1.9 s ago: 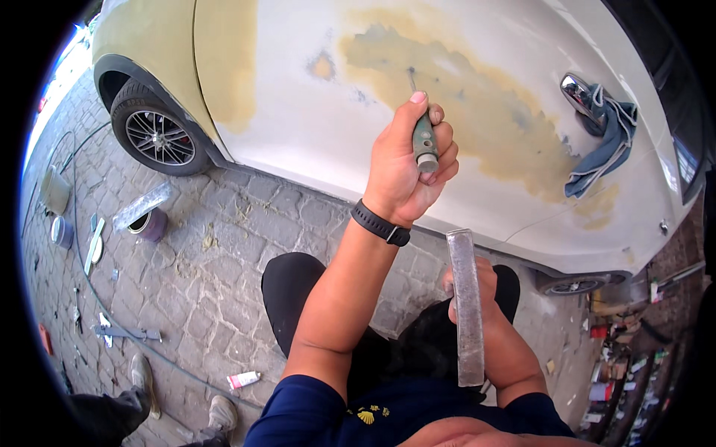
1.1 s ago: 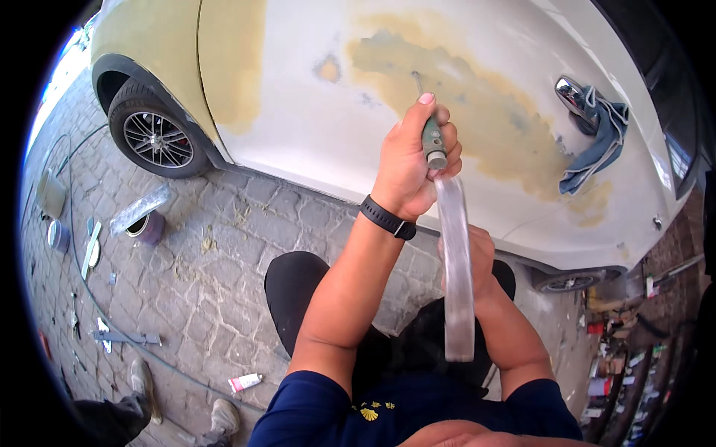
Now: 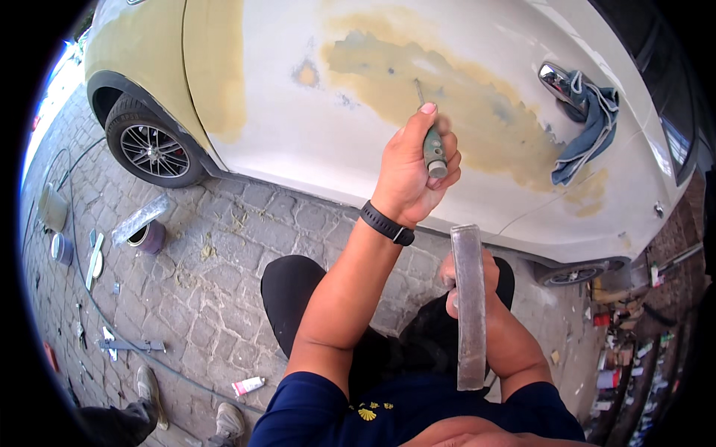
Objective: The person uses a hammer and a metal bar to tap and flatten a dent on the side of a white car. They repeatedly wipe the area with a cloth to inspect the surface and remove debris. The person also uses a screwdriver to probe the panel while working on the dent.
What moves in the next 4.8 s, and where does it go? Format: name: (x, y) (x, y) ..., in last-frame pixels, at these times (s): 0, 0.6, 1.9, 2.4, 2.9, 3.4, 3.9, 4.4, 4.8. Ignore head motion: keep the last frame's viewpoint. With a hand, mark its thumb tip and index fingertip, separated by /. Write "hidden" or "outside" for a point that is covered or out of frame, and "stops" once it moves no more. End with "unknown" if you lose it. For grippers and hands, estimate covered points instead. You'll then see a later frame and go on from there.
green-handled screwdriver: (432, 144) (458, 165) (454, 160) (454, 168) (510, 212) (532, 222) (535, 218) (531, 215) (537, 224)
metal pick hammer: (468, 302) (461, 299) (469, 300) (446, 299) (521, 306) (530, 307) (535, 309) (526, 323) (521, 332)
left hand: (428, 105)/(444, 131) (462, 122)/(472, 151) (459, 119)/(467, 151) (466, 125)/(470, 159) (524, 179)/(520, 205) (545, 195)/(538, 216) (554, 191)/(547, 210) (552, 189)/(547, 209) (556, 196)/(551, 215)
right hand: (447, 291)/(454, 280) (438, 292)/(448, 283) (445, 295)/(449, 289) (440, 300)/(443, 281) (511, 311)/(487, 301) (523, 311)/(498, 303) (524, 306)/(507, 304) (505, 306)/(506, 306) (502, 312)/(505, 303)

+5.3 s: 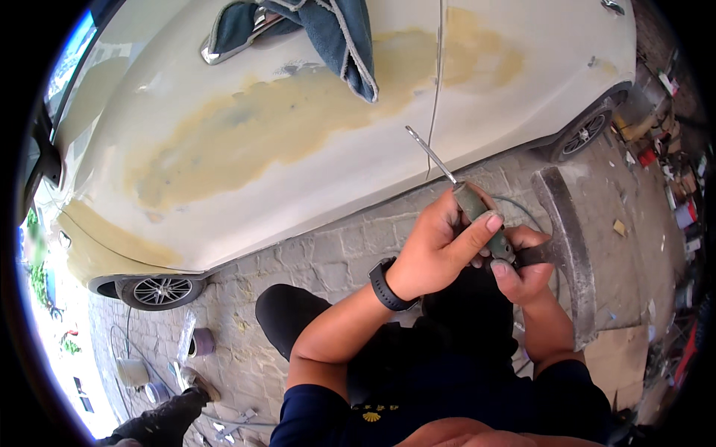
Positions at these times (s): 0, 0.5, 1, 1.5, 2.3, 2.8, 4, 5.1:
green-handled screwdriver: (471, 203) (519, 254) stops
metal pick hammer: (548, 253) (535, 268) (512, 300) (503, 282) (360, 100) (328, 93) (318, 86) (523, 292)
blue cloth: (333, 36) (333, 36) (228, 0) (265, 306) (322, 283) (324, 283) (325, 285) (337, 274)
left hand: (494, 220)/(490, 214) (318, 95)/(281, 80) outside (227, 292)/(241, 280) (320, 252)/(324, 250) (316, 251)/(329, 251) (314, 253)/(326, 254) (340, 245)/(345, 248)
right hand: (490, 273)/(504, 257) (532, 276)/(538, 276) (510, 306)/(513, 309) (501, 286)/(503, 290) (354, 115)/(345, 146) (332, 99)/(328, 134) (318, 95)/(316, 128) (517, 292)/(520, 299)

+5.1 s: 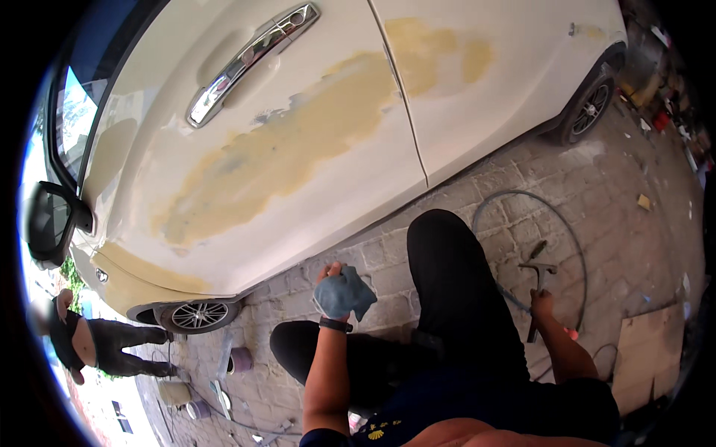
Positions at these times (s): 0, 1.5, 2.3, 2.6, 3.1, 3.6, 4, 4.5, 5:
metal pick hammer: (538, 288) hidden (528, 268) stops
blue cloth: (343, 294) (409, 40) (276, 130) (428, 52) (196, 167) (153, 208) (130, 206) outside (177, 74)
left hand: (342, 267)/(348, 269) (329, 299)/(318, 281) (308, 310)/(298, 296) (315, 315)/(304, 298) (259, 215)/(205, 192) (129, 203)/(110, 217) (120, 197)/(106, 216) outside (195, 67)/(162, 40)
right hand: (531, 290)/(536, 296) (376, 81)/(397, 43) (266, 131)/(244, 108) (406, 59)/(400, 26) (236, 179)/(209, 161) (238, 234)/(209, 225) (360, 286)/(348, 277) (353, 277)/(350, 269) (361, 268)/(359, 258)

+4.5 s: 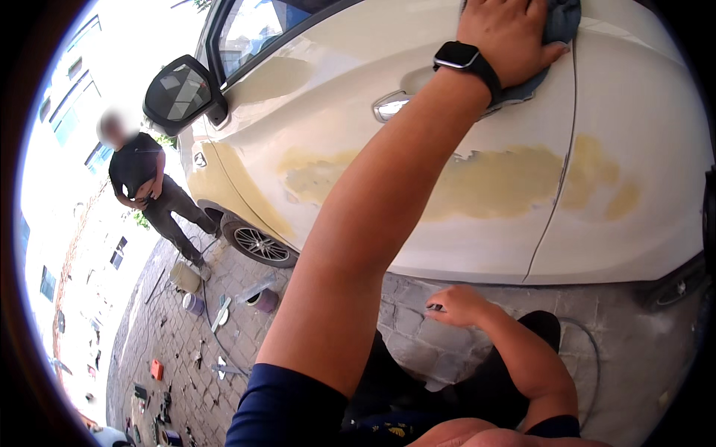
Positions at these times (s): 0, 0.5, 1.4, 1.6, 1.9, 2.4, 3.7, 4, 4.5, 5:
blue cloth: (543, 45) (386, 59) (553, 220) (556, 216) (424, 240) (568, 278) (470, 288) (441, 284) (305, 233) (436, 225)
left hand: (562, 41)/outside (405, 62)/(382, 18) (598, 193)/(622, 154) (536, 220)/(559, 192) (410, 259)/(422, 247) (549, 295)/(567, 285) (461, 283)/(461, 284) (434, 278)/(433, 278) (285, 222)/(287, 221) (465, 229)/(459, 213)
right hand: (430, 315)/(432, 307) (441, 313)/(445, 304) (434, 330)/(441, 319) (433, 352)/(436, 339) (448, 358)/(452, 347) (459, 372)/(460, 353) (426, 337)/(424, 324) (430, 336)/(424, 319) (431, 343)/(426, 326) (428, 342)/(429, 325)

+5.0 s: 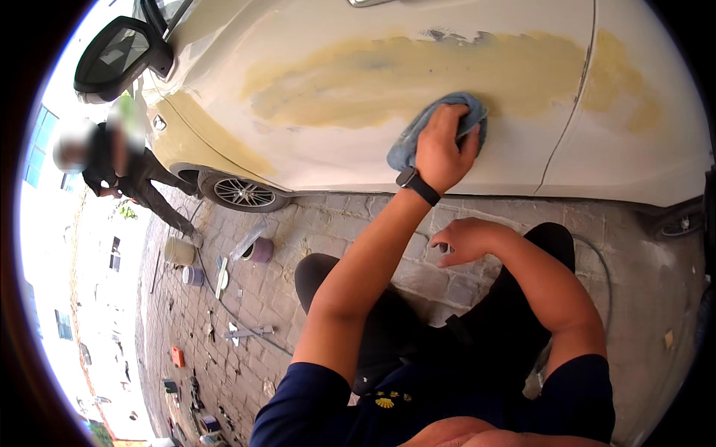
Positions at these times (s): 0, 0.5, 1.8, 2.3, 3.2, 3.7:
blue cloth: (439, 125) (439, 110) (559, 115) (649, 78) (625, 212) (601, 65)
left hand: (474, 127)/(465, 108) (433, 129)/(433, 99) (530, 140)/(561, 118) (639, 93)/(657, 85) (637, 182)/(630, 162) (428, 215)/(435, 199)
right hand: (442, 266)/(439, 246) (453, 264)/(450, 241) (451, 262)/(449, 240) (457, 259)/(458, 238) (617, 203)/(623, 189) (596, 65)/(603, 36)

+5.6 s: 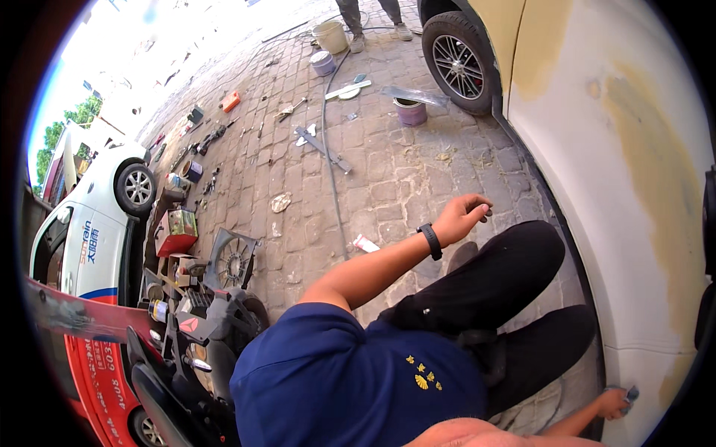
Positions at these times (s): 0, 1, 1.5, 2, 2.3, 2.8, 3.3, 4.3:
blue cloth: (631, 394) (607, 389) (593, 385) (649, 377) (680, 321) (561, 370) hidden hidden
left hand: (485, 207)/(490, 206) (462, 210)/(466, 211) (483, 199)/(476, 219) (566, 88)/(571, 75) (614, 85)/(630, 62) (483, 202)/(491, 188) (437, 210)/(432, 211) (446, 226)/(440, 222)

